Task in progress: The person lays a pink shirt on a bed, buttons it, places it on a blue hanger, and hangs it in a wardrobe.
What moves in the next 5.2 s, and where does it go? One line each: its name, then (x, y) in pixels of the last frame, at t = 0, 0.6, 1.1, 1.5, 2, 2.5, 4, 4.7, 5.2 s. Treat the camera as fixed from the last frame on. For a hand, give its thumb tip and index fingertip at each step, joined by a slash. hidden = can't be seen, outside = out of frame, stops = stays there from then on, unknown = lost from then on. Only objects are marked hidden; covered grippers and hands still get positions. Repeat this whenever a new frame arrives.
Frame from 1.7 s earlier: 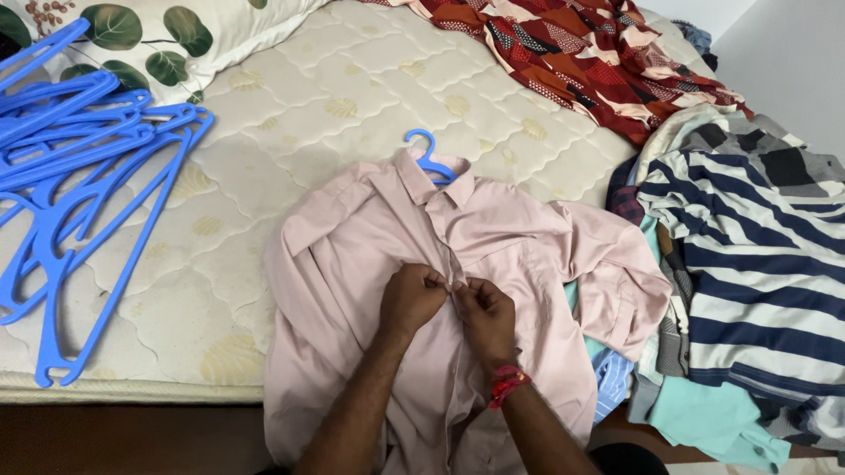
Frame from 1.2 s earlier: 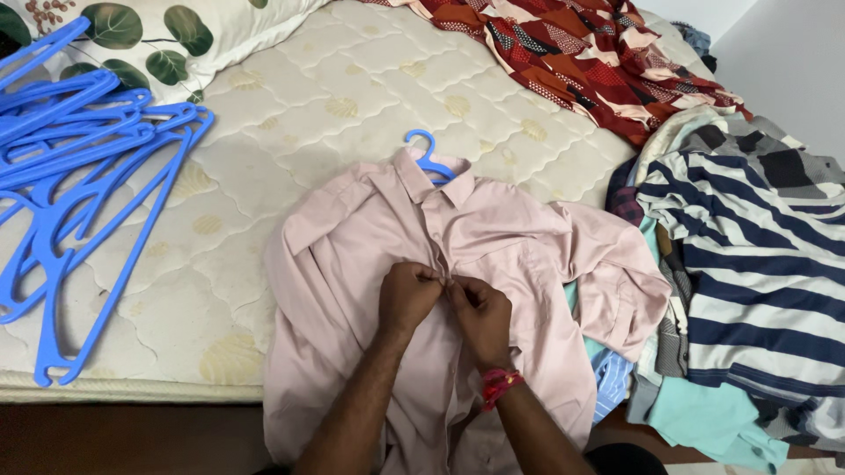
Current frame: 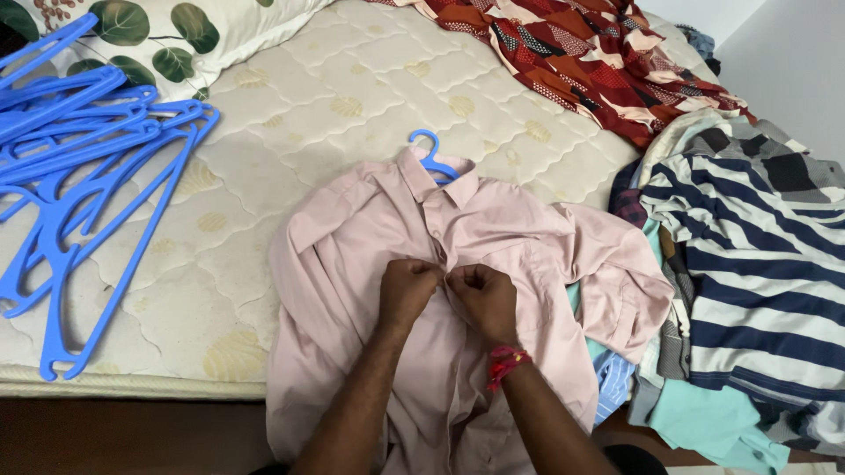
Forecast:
left hand: (441, 272)/(443, 277) (443, 266)/(436, 267) (446, 270)/(438, 275) (444, 272)/(437, 275) (437, 270)/(434, 274) (446, 263)/(439, 270) (456, 320)/(454, 312) (466, 315)/(453, 317) (458, 324)/(455, 328)
right hand: (453, 276)/(455, 275) (449, 274)/(454, 274) (452, 278)/(455, 278) (455, 278)/(451, 277) (453, 273)/(450, 270) (451, 273)/(453, 266) (489, 310)/(489, 300) (469, 306)/(469, 302) (468, 312)/(467, 305)

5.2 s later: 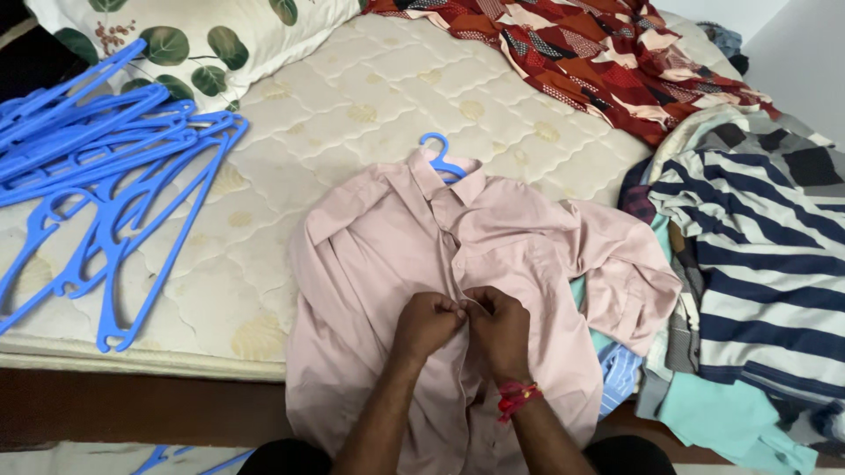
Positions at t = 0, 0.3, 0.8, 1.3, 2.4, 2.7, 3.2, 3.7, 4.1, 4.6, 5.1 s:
left hand: (461, 313)/(459, 317) (460, 312)/(461, 315) (460, 314)/(463, 314) (458, 310)/(459, 309) (454, 302)/(452, 309) (454, 301)/(450, 306) (453, 298)/(450, 303) (452, 301)/(452, 299) stops
right hand: (468, 300)/(468, 294) (469, 303)/(470, 293) (473, 311)/(474, 302) (477, 313)/(475, 297) (462, 310)/(463, 303) (460, 308)/(462, 302) (456, 308)/(460, 300) (454, 310)/(458, 300) (455, 307)/(461, 301) (461, 305)/(465, 303) (468, 304)/(467, 298)

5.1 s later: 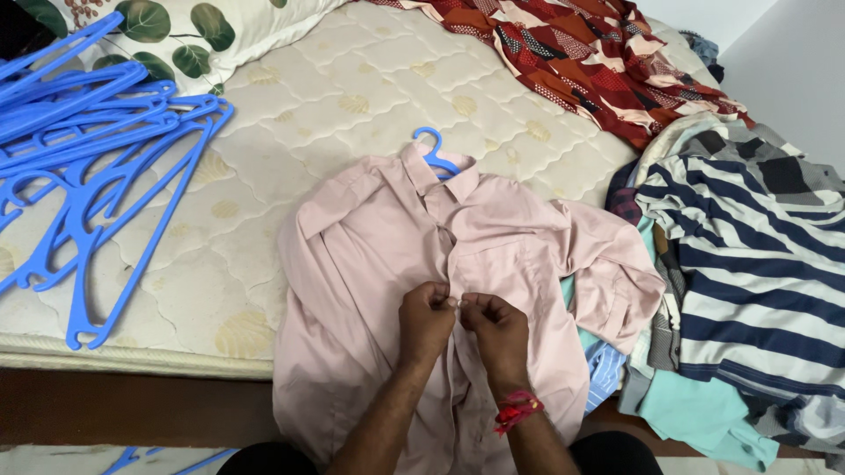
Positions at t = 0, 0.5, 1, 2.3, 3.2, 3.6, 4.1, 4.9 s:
left hand: (452, 299)/(451, 294) (461, 301)/(457, 303) (460, 355)/(458, 348) (469, 356)/(459, 351) (458, 350)/(455, 345) (457, 347)/(459, 344) (464, 336)/(464, 339) (459, 344)/(462, 340)
right hand: (466, 304)/(464, 298) (462, 340)/(464, 333) (481, 354)/(486, 354) (478, 348)/(485, 338) (477, 348)/(474, 338) (473, 350)/(474, 339) (475, 345)/(478, 335) (472, 343)/(480, 350)

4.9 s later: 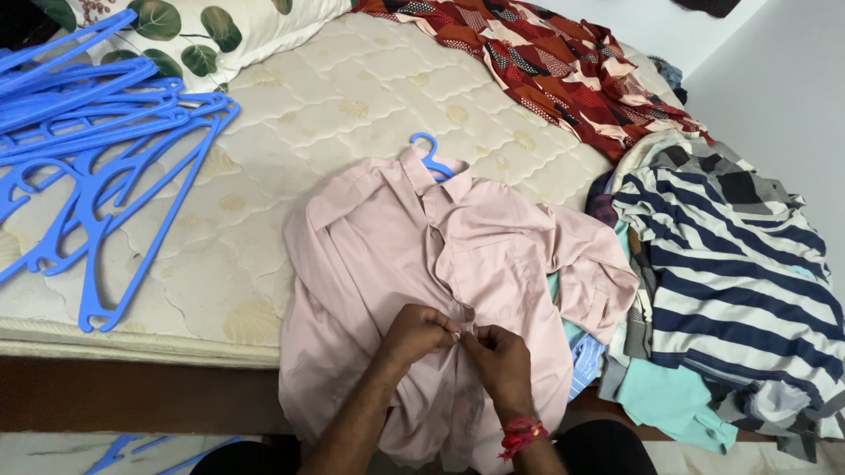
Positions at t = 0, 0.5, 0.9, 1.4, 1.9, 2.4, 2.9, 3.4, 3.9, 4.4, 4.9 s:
pink button-up shirt: (437, 288) (436, 288) (437, 287) (436, 287) (437, 287) (436, 288) (437, 289) (437, 287) (436, 288) (439, 293) (451, 300)
left hand: (451, 336)/(453, 333) (450, 333)/(451, 329) (451, 331)/(448, 327) (447, 333)/(446, 329) (456, 327)/(449, 331) (458, 326)/(446, 326) (453, 328)/(444, 329) (450, 327)/(447, 324) (452, 328)/(444, 324) (456, 339)/(444, 331) (447, 387)/(443, 378)
right hand: (465, 333)/(471, 341) (463, 330)/(465, 329) (460, 330)/(464, 327) (460, 334)/(459, 334) (458, 335)/(458, 337) (460, 332)/(459, 338) (465, 327)/(459, 335) (468, 333)/(459, 332) (463, 338)/(458, 335) (454, 381)/(459, 372) (461, 382)/(467, 380)

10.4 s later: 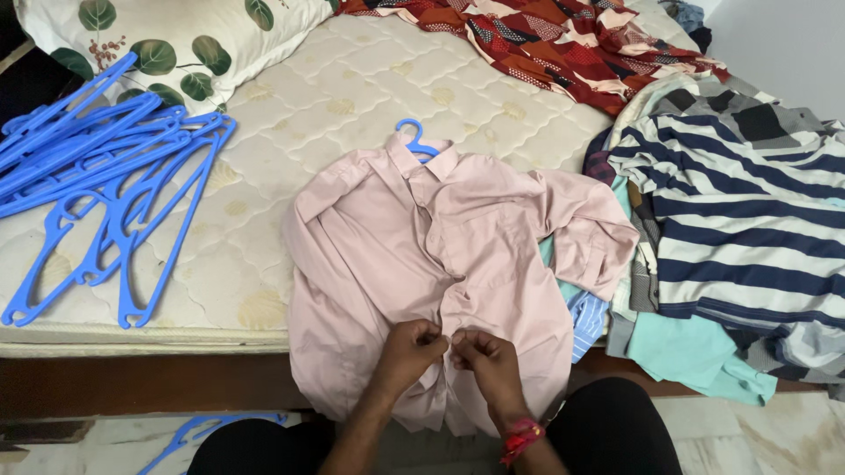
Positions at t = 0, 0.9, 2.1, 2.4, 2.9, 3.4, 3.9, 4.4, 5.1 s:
pink button-up shirt: (437, 272) (438, 274) (434, 265) (427, 247) (422, 243) (427, 243) (429, 246) (429, 250) (423, 247)
left hand: (447, 341)/(445, 342) (358, 280)/(343, 273) (337, 221)/(323, 214) (319, 159)/(306, 153) (318, 138)/(308, 130) (361, 186)/(340, 167) (426, 296)/(398, 275) (422, 286)/(412, 279) (416, 289)/(414, 289)
right hand: (459, 342)/(453, 340) (526, 264)/(532, 261) (525, 226)/(528, 236) (531, 180)/(537, 184) (521, 165)/(529, 169) (512, 184)/(536, 170) (443, 281)/(457, 266) (430, 278)/(439, 276) (429, 283)/(433, 286)

